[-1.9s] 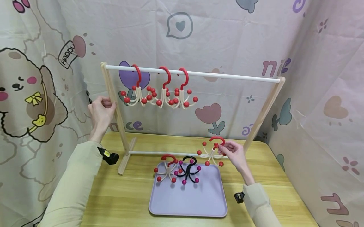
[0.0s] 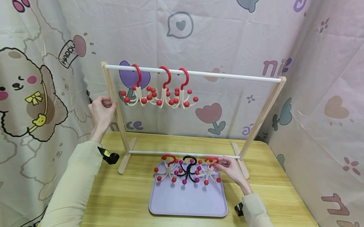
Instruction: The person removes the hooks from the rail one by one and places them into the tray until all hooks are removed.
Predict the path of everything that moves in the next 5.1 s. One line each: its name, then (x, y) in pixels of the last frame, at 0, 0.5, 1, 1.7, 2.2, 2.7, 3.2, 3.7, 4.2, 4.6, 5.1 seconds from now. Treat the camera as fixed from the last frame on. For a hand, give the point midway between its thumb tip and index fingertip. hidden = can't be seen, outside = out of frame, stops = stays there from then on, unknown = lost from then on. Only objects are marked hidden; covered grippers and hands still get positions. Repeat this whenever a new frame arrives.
right hand: (212, 166) (212, 168) (212, 167) (212, 167) (212, 167) (212, 165) (212, 161) (211, 154) (211, 142) (210, 130) (208, 111)

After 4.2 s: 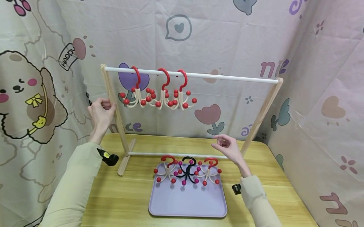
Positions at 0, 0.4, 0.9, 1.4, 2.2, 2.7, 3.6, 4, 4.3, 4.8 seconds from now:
cream multi-prong hanger with red hook: (180, 95) (180, 95) (180, 95) (180, 95) (180, 95) (180, 94) (181, 94) (183, 94) (185, 93) (187, 92)
right hand: (210, 143) (209, 131) (206, 112) (200, 99) (183, 86) (179, 84) (180, 85) (183, 85) (185, 85) (187, 83)

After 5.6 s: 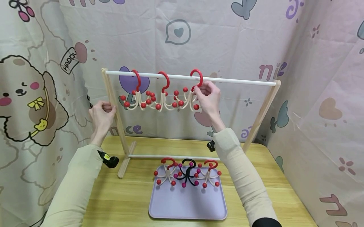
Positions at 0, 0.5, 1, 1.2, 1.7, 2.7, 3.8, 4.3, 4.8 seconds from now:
cream multi-prong hanger with red hook: (191, 94) (194, 105) (197, 119) (195, 125) (188, 142) (171, 175) (165, 189) (164, 191) (164, 193)
right hand: (193, 85) (198, 98) (200, 114) (198, 121) (190, 138) (171, 173) (164, 187) (163, 189) (162, 190)

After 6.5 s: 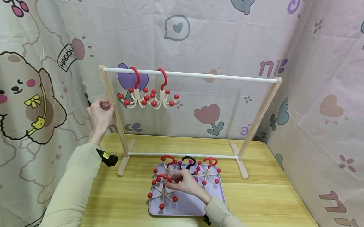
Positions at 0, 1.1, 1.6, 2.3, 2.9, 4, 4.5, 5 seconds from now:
right hand: (163, 188) (164, 172) (166, 163) (168, 147) (170, 132) (171, 107) (167, 95) (166, 86)

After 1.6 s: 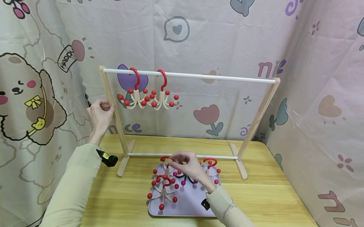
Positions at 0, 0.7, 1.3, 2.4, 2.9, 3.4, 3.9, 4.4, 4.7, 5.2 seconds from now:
right hand: (166, 163) (168, 147) (170, 133) (170, 107) (167, 96) (165, 87) (163, 83) stops

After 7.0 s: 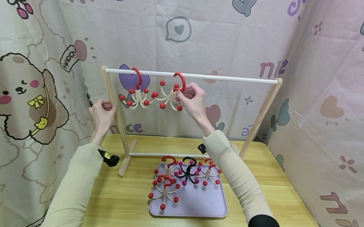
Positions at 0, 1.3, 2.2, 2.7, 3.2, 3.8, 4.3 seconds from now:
cream multi-prong hanger with red hook: (171, 95) (185, 147) (190, 174) (189, 184) (189, 188) (187, 189) (187, 190)
right hand: (175, 92) (190, 147) (196, 171) (193, 179) (192, 183) (192, 185) (191, 187)

